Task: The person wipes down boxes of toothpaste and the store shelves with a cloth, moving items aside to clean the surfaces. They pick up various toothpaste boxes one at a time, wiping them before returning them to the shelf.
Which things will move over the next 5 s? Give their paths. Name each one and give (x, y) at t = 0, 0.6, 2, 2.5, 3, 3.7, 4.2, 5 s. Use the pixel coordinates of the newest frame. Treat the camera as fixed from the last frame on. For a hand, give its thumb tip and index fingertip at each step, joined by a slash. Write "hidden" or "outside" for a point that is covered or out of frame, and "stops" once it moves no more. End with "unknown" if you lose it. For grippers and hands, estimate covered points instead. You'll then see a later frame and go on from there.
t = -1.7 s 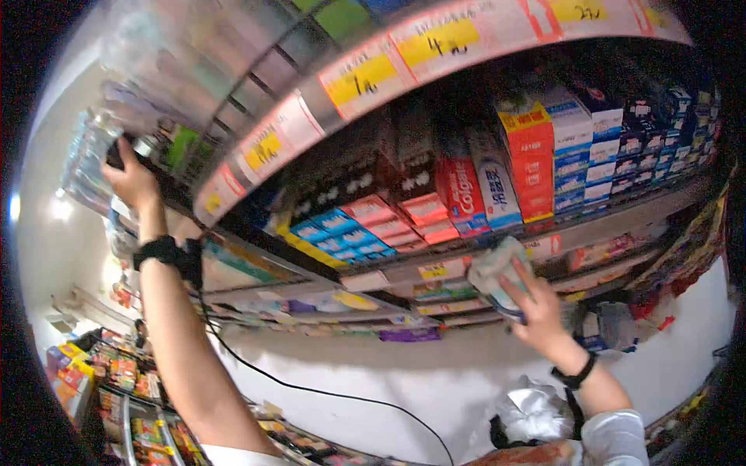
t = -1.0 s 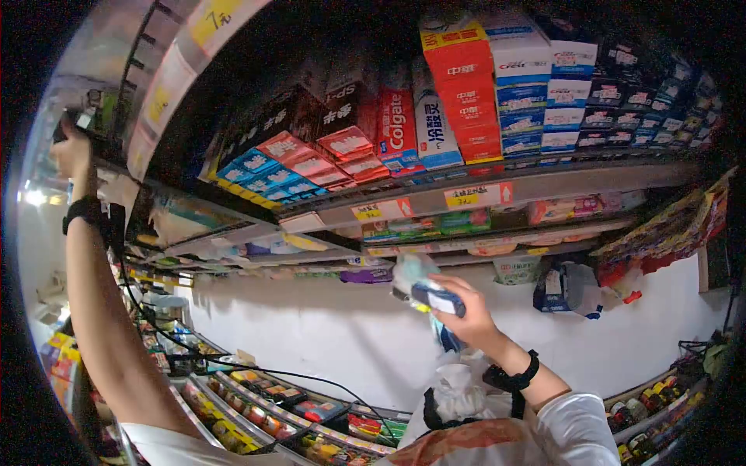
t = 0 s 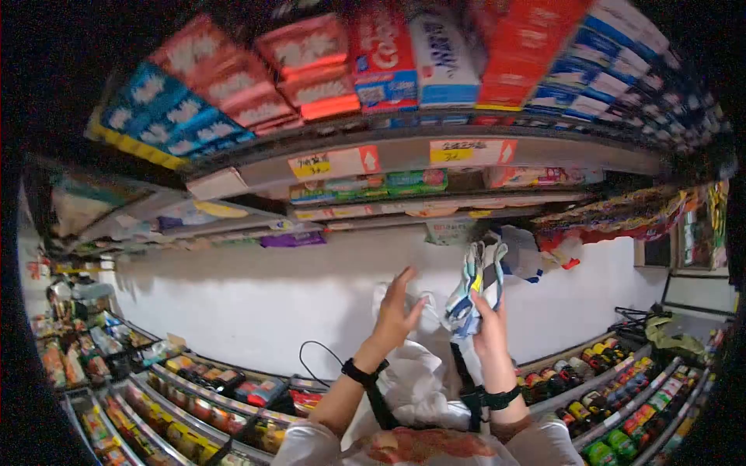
patterned teal, white and navy cloth: (477, 283) (428, 287) (481, 245) (572, 227) (535, 220) (290, 397) (275, 285) (246, 307)
red and white SP-1 toothpaste box: (298, 26) (298, 26) (298, 26) outside (318, 63) (349, 227) (289, 317) (317, 272)
left hand: (421, 300)/(408, 270) (333, 267)/(311, 245) (343, 96)/(252, 53) (372, 42)/(282, 44) (355, 165)/(219, 147) (295, 353)/(269, 318) (291, 364)/(245, 329) (255, 322)/(263, 305)
right hand: (472, 294)/(483, 274) (428, 293)/(438, 275) (469, 286)/(506, 205) (551, 288)/(591, 201) (528, 266)/(556, 193) (357, 448)/(308, 421) (318, 328)/(282, 293) (303, 345)/(251, 317)

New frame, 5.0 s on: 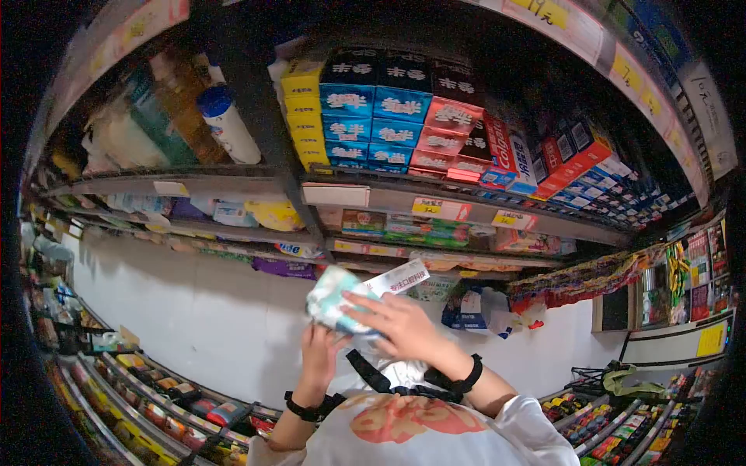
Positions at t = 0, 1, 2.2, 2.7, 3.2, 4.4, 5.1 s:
patterned teal, white and navy cloth: (339, 302) (382, 277) (361, 331) (353, 336) (410, 262) (474, 286) (493, 277)
red and white SP-1 toothpaste box: (378, 288) (387, 303) (371, 300) (343, 294) (345, 312) (409, 314) (421, 317)
left hand: (323, 321)/(329, 309) (344, 324)/(366, 322) (310, 341)/(341, 349) (304, 348)/(332, 350) (295, 361)/(339, 356) (346, 381)/(353, 329) (413, 333)/(400, 301)
right hand: (384, 338)/(350, 309) (412, 309)/(389, 285) (407, 345)/(372, 330) (397, 341)/(364, 339) (414, 309)/(411, 289) (470, 284)/(465, 269) (511, 309)/(500, 267)

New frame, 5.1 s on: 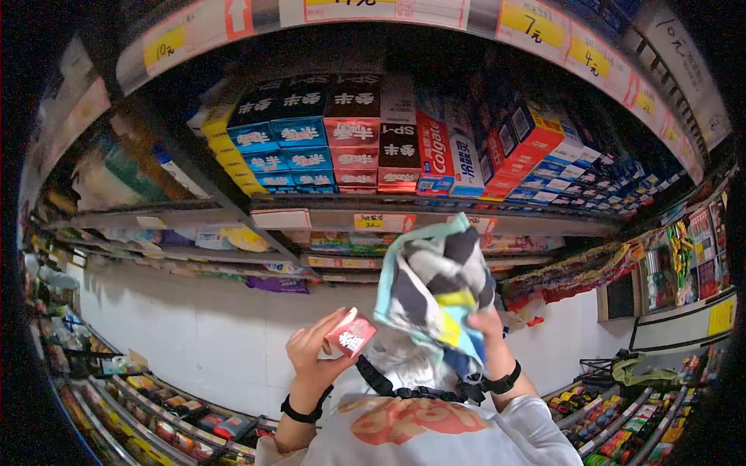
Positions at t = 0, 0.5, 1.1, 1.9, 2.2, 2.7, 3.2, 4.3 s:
patterned teal, white and navy cloth: (435, 291) (380, 313) (452, 298) (494, 297) (487, 292) (436, 301) (369, 311) (396, 319)
red and white SP-1 toothpaste box: (353, 334) (363, 331) (376, 325) (467, 306) (460, 305) (389, 318) (311, 303) (336, 295)
left hand: (360, 348)/(340, 318) (379, 340)/(359, 318) (359, 354)/(345, 342) (428, 356)/(457, 348) (426, 363)/(446, 346) (409, 353)/(408, 319) (305, 316)/(321, 290) (339, 311)/(344, 294)
right hand: (454, 325)/(445, 279) (414, 356)/(378, 316) (462, 309)/(454, 291) (503, 286)/(482, 274) (493, 290)/(477, 282) (437, 332)/(435, 295) (399, 354)/(373, 320) (422, 359)/(396, 327)

